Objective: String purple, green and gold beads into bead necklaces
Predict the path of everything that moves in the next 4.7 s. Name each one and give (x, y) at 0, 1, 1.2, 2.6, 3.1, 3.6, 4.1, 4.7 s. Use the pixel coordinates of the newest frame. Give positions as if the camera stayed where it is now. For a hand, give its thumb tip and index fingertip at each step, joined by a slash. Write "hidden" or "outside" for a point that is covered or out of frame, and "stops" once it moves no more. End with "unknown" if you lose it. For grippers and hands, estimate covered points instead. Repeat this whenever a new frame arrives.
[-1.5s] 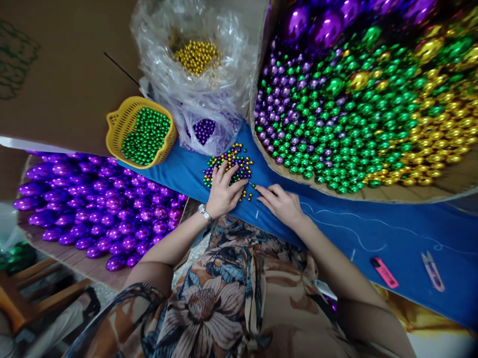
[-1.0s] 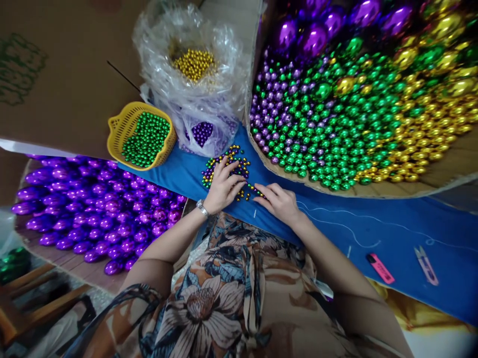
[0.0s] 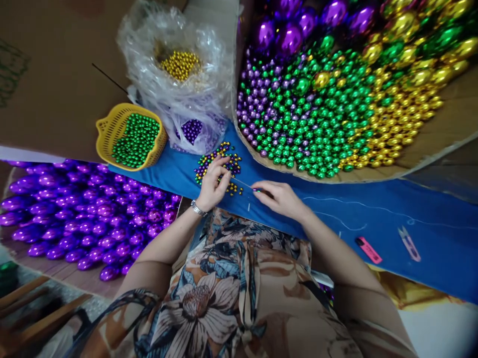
thin beading needle: (239, 182) (247, 197) (247, 195) (236, 185) (235, 184) (237, 181) (240, 178) (240, 177)
purple, green and gold bead strand on white thread: (258, 191) (300, 208) stops
left hand: (229, 174)/(228, 177) (238, 195)/(242, 189) (238, 195)/(242, 190) (224, 188)/(226, 182) (224, 186)/(227, 180) (227, 185)/(229, 180) (232, 181)/(234, 173) (231, 179)/(234, 172)
right hand: (258, 194)/(253, 189) (254, 205)/(248, 197) (255, 205)/(250, 196) (246, 194)/(238, 185) (244, 192)/(236, 185) (245, 191)/(239, 181) (248, 188)/(243, 178) (247, 187)/(243, 178)

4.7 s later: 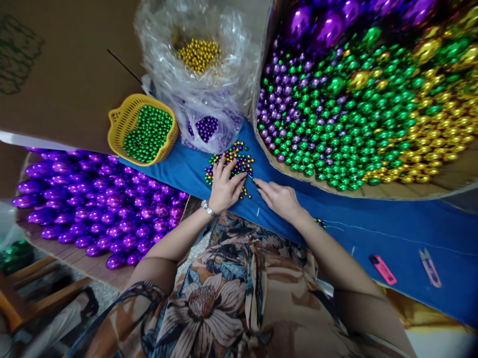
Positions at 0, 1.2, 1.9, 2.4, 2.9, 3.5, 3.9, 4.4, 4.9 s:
right hand: (259, 191)/(254, 180) (267, 189)/(262, 178) (259, 187)/(254, 176) (257, 187)/(253, 176) (262, 187)/(259, 176) (258, 189)/(257, 175) (255, 188)/(253, 177) (249, 185)/(248, 171) (255, 193)/(253, 180)

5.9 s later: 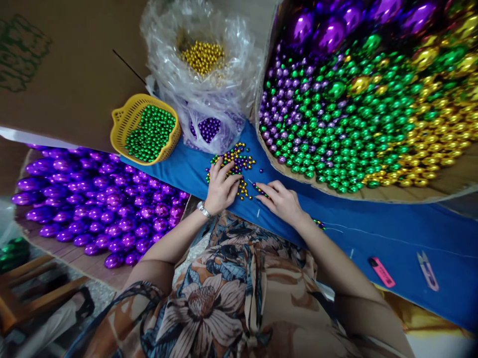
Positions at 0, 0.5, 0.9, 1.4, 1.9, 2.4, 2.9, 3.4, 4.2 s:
right hand: (258, 197)/(256, 185) (256, 198)/(253, 186) (255, 199)/(252, 188) (253, 195)/(251, 182) (251, 196)/(249, 186) (246, 194)/(245, 181) (255, 193)/(255, 182) stops

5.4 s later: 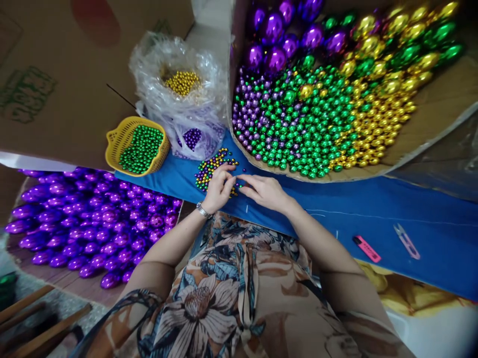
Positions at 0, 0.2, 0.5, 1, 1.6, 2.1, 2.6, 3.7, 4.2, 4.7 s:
thin beading needle: (238, 177) (236, 182) (229, 182) (234, 190) (246, 186) (244, 189) (240, 188) stops
purple, green and gold bead strand on white thread: (245, 184) (259, 191) (315, 208) (321, 204) stops
left hand: (234, 178)/(232, 183) (228, 175)/(225, 181) (218, 174)/(217, 179) (227, 185)/(225, 186) (236, 193)/(239, 189) (231, 194)/(232, 192) (224, 191)/(225, 186) (227, 191)/(230, 186) (230, 189)/(231, 182) (231, 187)/(231, 180)
right hand: (241, 189)/(238, 180) (254, 193)/(249, 191) (302, 198)/(301, 197) (243, 196)/(240, 191) (254, 196)/(249, 190) (253, 197)/(248, 192) (249, 196)/(244, 190) (249, 197)/(244, 191) (249, 194)/(244, 188) (247, 194)/(243, 188)

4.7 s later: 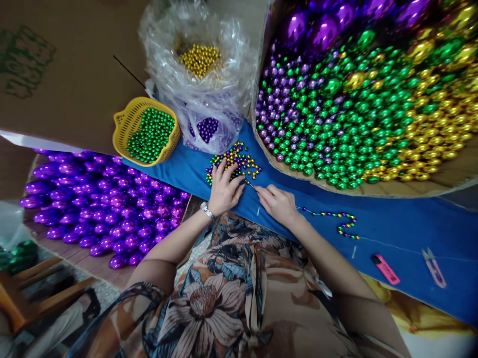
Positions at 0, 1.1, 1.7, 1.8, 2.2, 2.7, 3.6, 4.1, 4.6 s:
thin beading needle: (252, 186) (264, 178) (261, 178) (261, 177) (267, 175) (267, 176) (264, 179) (266, 182) (264, 184)
left hand: (243, 186)/(244, 178) (250, 179)/(250, 170) (252, 175)/(253, 168) (252, 176)/(254, 169) (257, 177)/(259, 167) (256, 178)/(259, 169) (249, 178)/(252, 171) (252, 182)/(258, 175) (254, 184)/(259, 179)
right hand: (260, 195)/(255, 188) (272, 190)/(267, 182) (267, 187)/(263, 180) (266, 187)/(262, 179) (274, 187)/(271, 179) (274, 187)/(271, 179) (274, 190)/(269, 181) (275, 195)/(271, 187) (271, 194)/(266, 186)

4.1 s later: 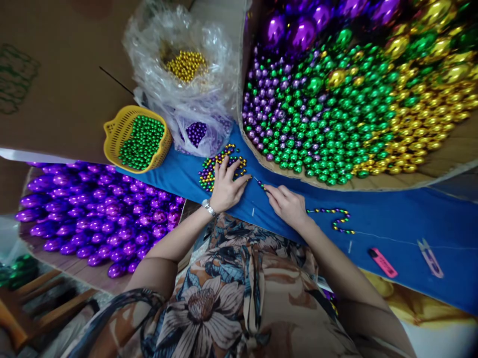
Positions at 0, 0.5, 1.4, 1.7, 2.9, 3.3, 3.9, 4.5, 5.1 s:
thin beading needle: (259, 183) (257, 185) (242, 190) (243, 190) (239, 186) (239, 186) (240, 186) (240, 185) (245, 190)
left hand: (245, 183)/(251, 176) (247, 185)/(252, 180) (230, 187)/(235, 180) (232, 189)/(236, 183) (227, 186)/(230, 179) (226, 185)/(228, 179) (228, 185)/(232, 178) (228, 185)/(231, 178) (233, 184)/(235, 178)
right hand: (269, 195)/(264, 187) (265, 194)/(260, 186) (250, 199)/(246, 191) (248, 197)/(245, 189) (246, 196)/(243, 189) (246, 196)/(244, 188) (248, 196)/(246, 188) (247, 196)/(244, 188) (247, 200)/(248, 185)

